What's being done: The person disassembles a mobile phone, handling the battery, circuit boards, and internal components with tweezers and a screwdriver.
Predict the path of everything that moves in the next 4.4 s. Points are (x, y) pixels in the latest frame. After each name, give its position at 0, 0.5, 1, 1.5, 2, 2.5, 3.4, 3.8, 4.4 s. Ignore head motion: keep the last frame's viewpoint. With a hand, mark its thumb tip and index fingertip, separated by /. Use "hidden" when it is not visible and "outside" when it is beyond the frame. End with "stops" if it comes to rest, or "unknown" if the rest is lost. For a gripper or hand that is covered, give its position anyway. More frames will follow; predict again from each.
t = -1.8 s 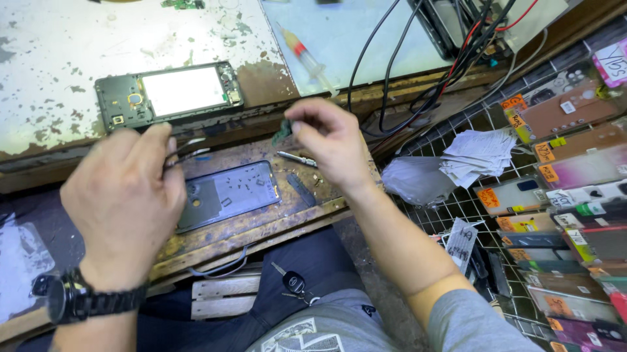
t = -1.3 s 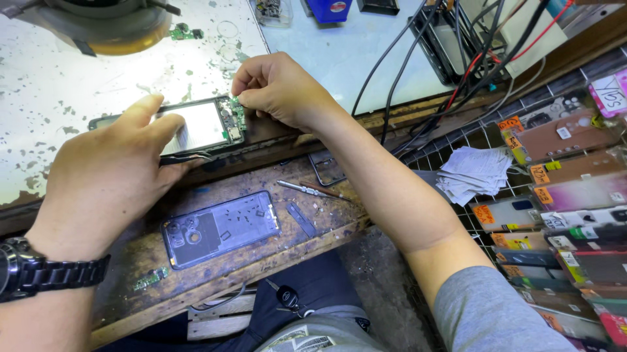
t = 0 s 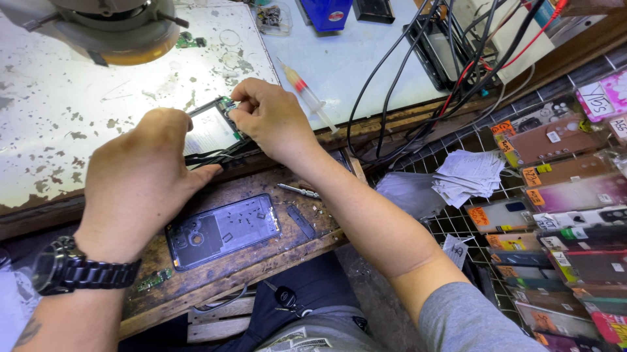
opened phone body with battery: (199, 135) (217, 177) (261, 283) (281, 346) (281, 350) (273, 325) (283, 263) (268, 244) (241, 292)
metal tweezers: (204, 158) (220, 211) (272, 350) outside (204, 341) (147, 271) (133, 331) stops
small green circuit board: (227, 108) (230, 134) (253, 237) (273, 286) (268, 288) (276, 267) (314, 214) (304, 199) (269, 231)
worn wooden drawer: (174, 250) (174, 250) (174, 250) (174, 250) (174, 250) (174, 250) (173, 267) (166, 271) (169, 284)
left hand: (213, 173)/(178, 144) (243, 209)/(188, 156) (297, 298)/(232, 263) (294, 343)/(263, 299) (213, 305)/(197, 298) (144, 253)/(138, 239) (233, 316)/(208, 296) (235, 332)/(205, 309) (222, 312)/(200, 291)
right hand: (233, 116)/(236, 103) (240, 141)/(236, 125) (264, 239)/(250, 225) (282, 288)/(270, 277) (278, 290)/(264, 279) (285, 270)/(275, 259) (322, 215)/(318, 201) (311, 203)/(311, 190) (278, 237)/(273, 223)

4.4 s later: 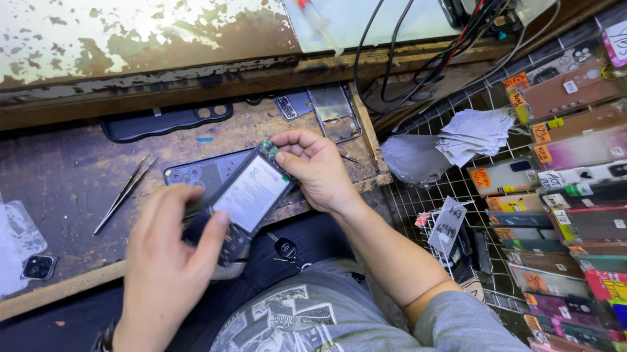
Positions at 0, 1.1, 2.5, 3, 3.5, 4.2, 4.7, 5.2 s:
opened phone body with battery: (240, 203) (252, 219) (251, 222) (253, 221) (253, 222) (253, 223) (264, 220) (262, 218)
small green circuit board: (269, 151) (253, 156) (242, 169) (240, 168) (237, 171) (240, 171) (250, 178) (259, 179)
left hand: (221, 217)/(198, 195) (243, 199)/(241, 174) (242, 202)/(241, 176) (242, 201)/(238, 176) (242, 202)/(239, 177) (242, 203)/(238, 176) (257, 207)/(253, 184) (262, 207)/(257, 185)
right hand: (279, 157)/(274, 143) (269, 154)/(262, 150) (256, 165)/(248, 160) (257, 167)/(249, 158) (258, 174)/(246, 163) (257, 172)/(247, 160) (260, 175)/(254, 167) (268, 179)/(262, 171)

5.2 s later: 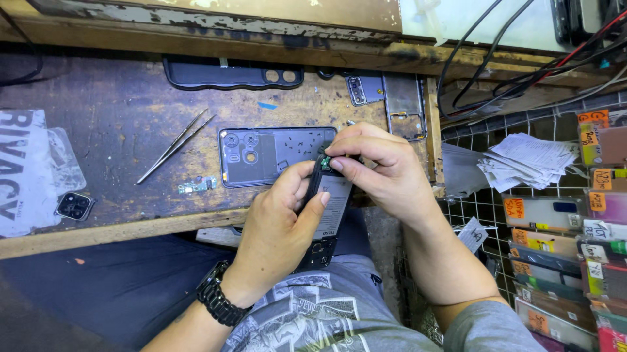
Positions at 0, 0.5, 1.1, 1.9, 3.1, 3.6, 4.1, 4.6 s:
opened phone body with battery: (327, 209) (329, 210) (329, 219) (312, 218) (327, 4) outside stops
small green circuit board: (326, 163) (327, 164) (330, 158) (364, 140) hidden hidden (429, 77) hidden
left hand: (326, 195)/(324, 169) (327, 193)/(324, 164) (327, 197)/(321, 165) (308, 185)/(309, 154) (159, 164)/(151, 151) (165, 170)/(154, 158) (161, 154)/(152, 144) unknown
right hand: (336, 166)/(332, 155) (338, 166)/(335, 156) (343, 159)/(340, 153) (368, 131)/(361, 123) (394, 38)/(387, 46) (388, 56)/(387, 46) (420, 84)/(423, 42) outside

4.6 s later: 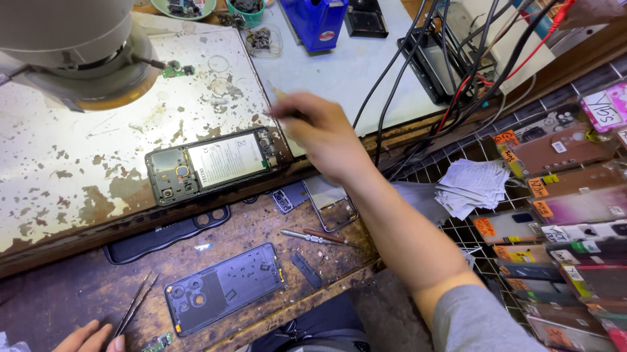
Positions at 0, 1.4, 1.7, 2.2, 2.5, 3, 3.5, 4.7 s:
small green circuit board with black jack: (177, 70) (186, 296) (186, 314) (189, 317) (193, 315) (199, 313) (205, 320) (201, 316)
right hand: (284, 127)/(274, 115) (212, 297)/(201, 278) (212, 310)/(210, 301) (213, 311)/(220, 305) (216, 311)/(223, 305) (218, 312)/(220, 309) (228, 311)/(219, 303) (243, 285)/(218, 253)

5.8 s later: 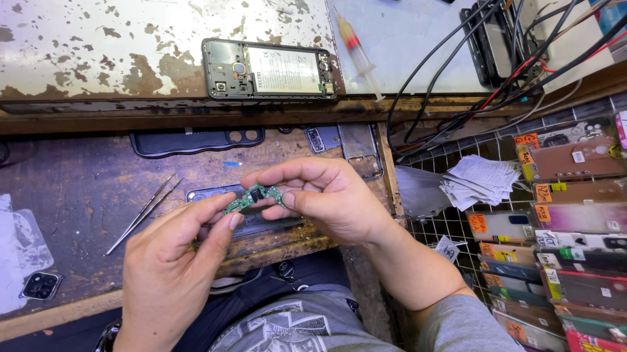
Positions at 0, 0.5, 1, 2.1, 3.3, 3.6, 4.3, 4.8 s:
small green circuit board: (272, 195) (263, 200) (260, 207) (269, 193) (267, 195) (267, 205) (262, 203) (262, 202)
small green circuit board with black jack: (243, 200) (238, 206) (233, 214) (130, 235) (151, 240) (155, 242) (160, 250) (160, 251)
left hand: (235, 219)/(230, 194) (228, 221)/(220, 202) (225, 228)/(213, 214) (118, 249)/(104, 244) (138, 255)/(124, 249) (145, 251)/(130, 248) (149, 261)/(134, 249) (148, 263)/(135, 250)
right hand: (284, 191)/(262, 175) (275, 201)/(255, 184) (269, 209)/(251, 194) (279, 194)/(264, 182) (278, 198)/(262, 182) (280, 206)/(261, 184) stops

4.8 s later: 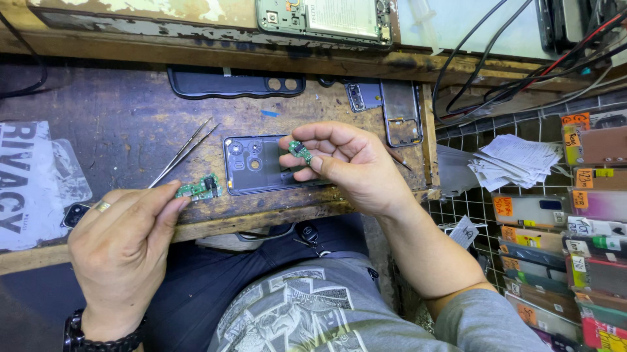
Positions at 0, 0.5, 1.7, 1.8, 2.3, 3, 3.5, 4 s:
small green circuit board: (301, 152) (297, 157) (284, 166) (285, 167) (285, 165) (278, 169) (279, 173) (277, 175)
small green circuit board with black jack: (197, 187) (197, 186) (196, 184) (197, 184) (197, 186) (197, 186) (193, 185) (211, 189)
left hand: (184, 198)/(173, 183) (185, 197)/(173, 181) (183, 194)/(172, 179) (184, 192)/(172, 179) (186, 195)/(175, 179) (185, 197)/(175, 183) (174, 196)/(166, 186) (195, 199)/(187, 186)
right hand: (315, 157)/(298, 132) (312, 169)/(293, 136) (302, 172)/(284, 147) (302, 172)/(284, 148) (304, 170)/(293, 163) (301, 173)/(287, 163) (302, 180)/(284, 160) (299, 186)/(283, 166)

